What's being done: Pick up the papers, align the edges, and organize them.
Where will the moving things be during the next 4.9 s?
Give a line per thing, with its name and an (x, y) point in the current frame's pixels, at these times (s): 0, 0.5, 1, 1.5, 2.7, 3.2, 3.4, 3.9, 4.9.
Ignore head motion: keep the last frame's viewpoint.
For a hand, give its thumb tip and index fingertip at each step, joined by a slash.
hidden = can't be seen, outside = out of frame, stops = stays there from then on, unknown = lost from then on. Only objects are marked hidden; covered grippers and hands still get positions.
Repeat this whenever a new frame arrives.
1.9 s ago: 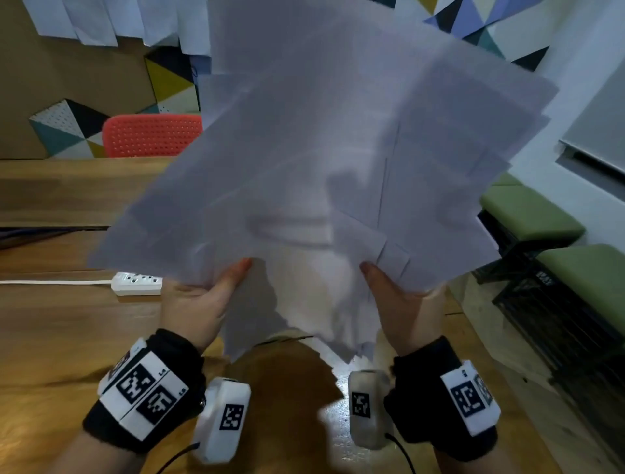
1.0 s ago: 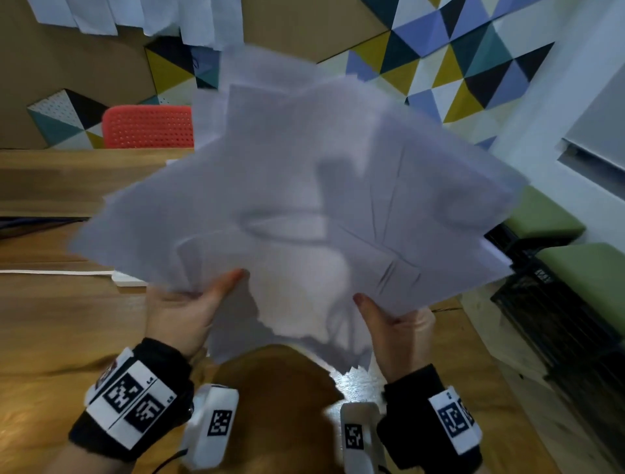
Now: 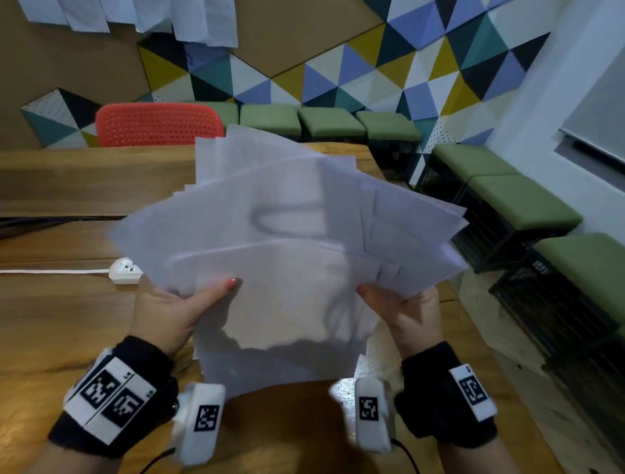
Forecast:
stack of white paper sheets: (291, 262) (299, 235) (303, 262) (301, 271) (311, 267) (309, 272) (309, 275) (308, 277) (298, 299)
left hand: (241, 282)/(222, 267) (249, 280)/(233, 247) (255, 301)/(235, 250) (262, 296)/(244, 265) (272, 301)/(257, 278) (266, 308)/(249, 269) (268, 298)/(240, 243) (274, 311)/(256, 259) (257, 315)/(238, 286)
right hand: (359, 291)/(370, 268) (352, 278)/(369, 267) (360, 285)/(382, 232) (339, 300)/(356, 264) (350, 301)/(361, 287) (355, 297)/(384, 262) (371, 286)/(387, 247) (359, 289)/(396, 246) (349, 291)/(418, 228)

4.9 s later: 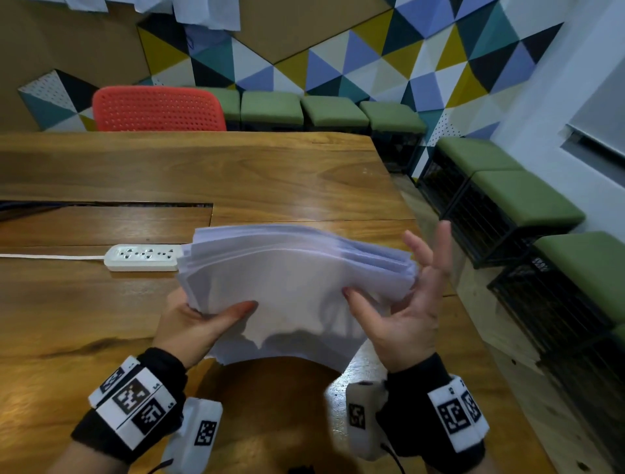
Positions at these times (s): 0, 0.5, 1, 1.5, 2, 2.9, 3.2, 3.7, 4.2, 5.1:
stack of white paper sheets: (293, 291) (293, 294) (298, 298) (297, 290) (296, 266) (290, 279) (292, 279) (295, 281) (293, 280) (293, 286)
left hand: (251, 307)/(232, 276) (253, 307)/(239, 281) (213, 225)/(181, 177) (227, 205)/(214, 198) (251, 265)/(244, 251) (200, 194)/(218, 214) (201, 195)/(215, 216) (208, 181)/(210, 208) (201, 191)/(206, 210) (237, 266)/(232, 251)
right hand: (345, 285)/(419, 222) (332, 307)/(349, 284) (350, 295)/(399, 240) (342, 288)/(352, 274) (345, 283)/(355, 267) (331, 298)/(379, 245) (333, 295)/(376, 245) (336, 292)/(379, 239) (335, 295)/(382, 244) (354, 268)/(358, 261)

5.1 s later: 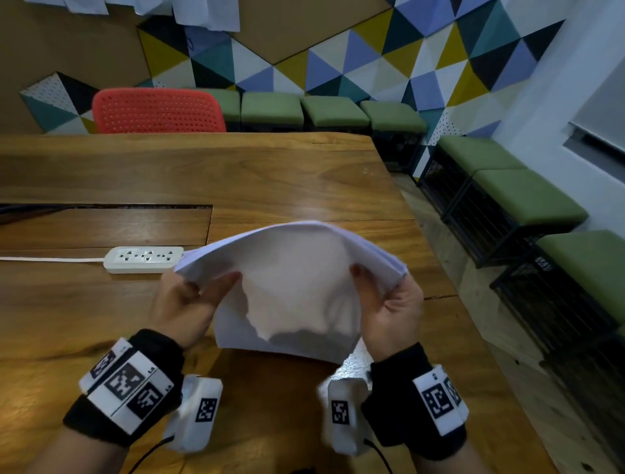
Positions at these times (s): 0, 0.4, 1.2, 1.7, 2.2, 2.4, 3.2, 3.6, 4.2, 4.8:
stack of white paper sheets: (291, 288) (300, 294) (295, 304) (296, 306) (294, 303) (290, 296) (293, 299) (293, 301) (296, 292) (289, 287)
left hand: (235, 269)/(229, 253) (256, 316)/(241, 292) (267, 318)/(234, 267) (250, 321)/(233, 252) (234, 279)/(221, 230) (163, 243)/(200, 213) (203, 227)/(214, 223) (224, 263)/(222, 223) (250, 297)/(251, 275) (251, 298)/(244, 299)
right hand: (352, 270)/(356, 263) (348, 303)/(344, 300) (361, 289)/(375, 249) (347, 298)/(387, 243) (349, 290)/(380, 242) (396, 264)/(387, 232) (388, 259)/(376, 245) (383, 279)/(373, 239) (341, 300)/(352, 286) (328, 311)/(366, 269)

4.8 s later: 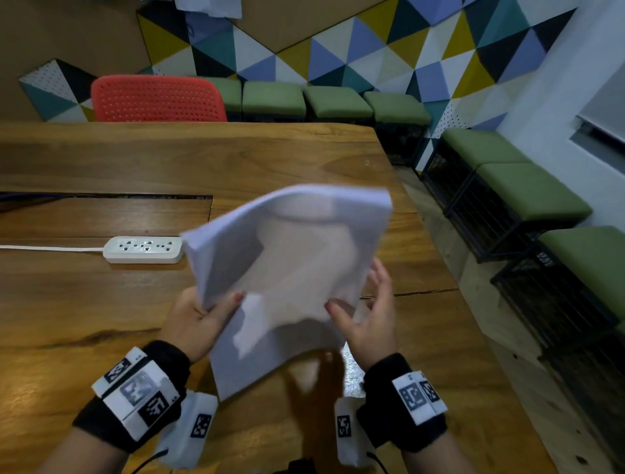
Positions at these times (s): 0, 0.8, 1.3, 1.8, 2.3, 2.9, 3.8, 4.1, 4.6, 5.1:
stack of white paper sheets: (288, 279) (281, 284) (285, 298) (286, 304) (284, 306) (283, 337) (293, 298) (291, 291) (290, 298) (286, 308)
left hand: (250, 289)/(243, 289) (203, 306)/(212, 275) (226, 311)/(220, 303) (231, 317)/(209, 292) (181, 261)/(182, 249) (163, 247)/(192, 246) (215, 293)/(226, 278) (222, 314)/(226, 298) (223, 313)/(213, 300) (171, 270)/(172, 264)
right hand: (327, 303)/(366, 261) (356, 310)/(369, 293) (352, 322)/(360, 308) (350, 333)/(368, 297) (394, 278)/(383, 272) (404, 265)/(396, 310) (364, 302)/(368, 297) (355, 318)/(358, 317) (357, 325)/(363, 314) (392, 284)/(375, 280)

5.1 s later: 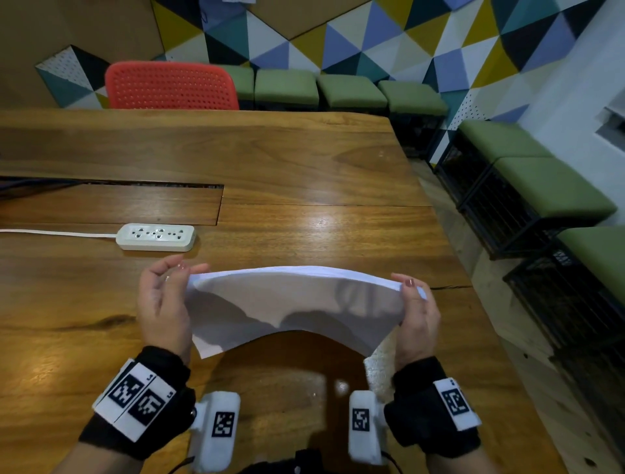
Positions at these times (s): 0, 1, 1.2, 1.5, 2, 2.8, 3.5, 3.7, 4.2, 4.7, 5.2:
stack of white paper sheets: (296, 300) (297, 298) (297, 294) (294, 289) (294, 287) (303, 258) (310, 273) (308, 273) (306, 282) stops
left hand: (181, 259)/(182, 253) (186, 251)/(200, 254) (178, 248)/(205, 253) (220, 274)/(210, 254) (218, 294)/(218, 284) (230, 302)/(227, 280) (271, 287)/(256, 270) (276, 282)/(259, 274) (269, 279)/(228, 231) (205, 192)/(236, 197) (209, 201)/(239, 208)
right hand: (406, 279)/(388, 275) (406, 284)/(388, 295) (414, 271)/(382, 285) (364, 296)/(384, 274) (363, 308)/(372, 299) (352, 281)/(352, 267) (342, 291)/(348, 285) (343, 299)/(347, 289) (358, 284)/(385, 249) (418, 230)/(386, 222) (407, 242)/(379, 238)

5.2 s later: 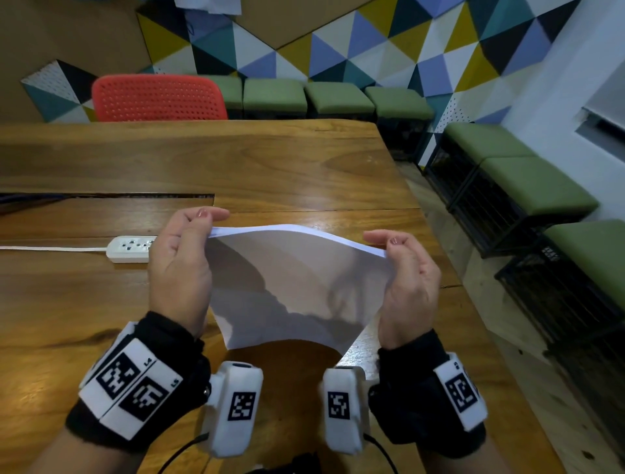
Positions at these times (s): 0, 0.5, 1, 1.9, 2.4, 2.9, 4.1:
stack of white paper sheets: (295, 284) (291, 282) (285, 281) (286, 278) (294, 275) (296, 285) (284, 350)
left hand: (198, 212)/(228, 217) (202, 226)/(224, 218) (201, 218)/(214, 196) (200, 227)/(225, 214) (233, 269)/(239, 261) (236, 302)/(236, 295) (233, 356)/(232, 352)
right hand: (393, 245)/(366, 242) (385, 248)/(375, 224) (394, 241)/(369, 228) (374, 258)/(363, 242) (347, 286)/(354, 277) (340, 306)/(341, 296) (335, 357)/(336, 347)

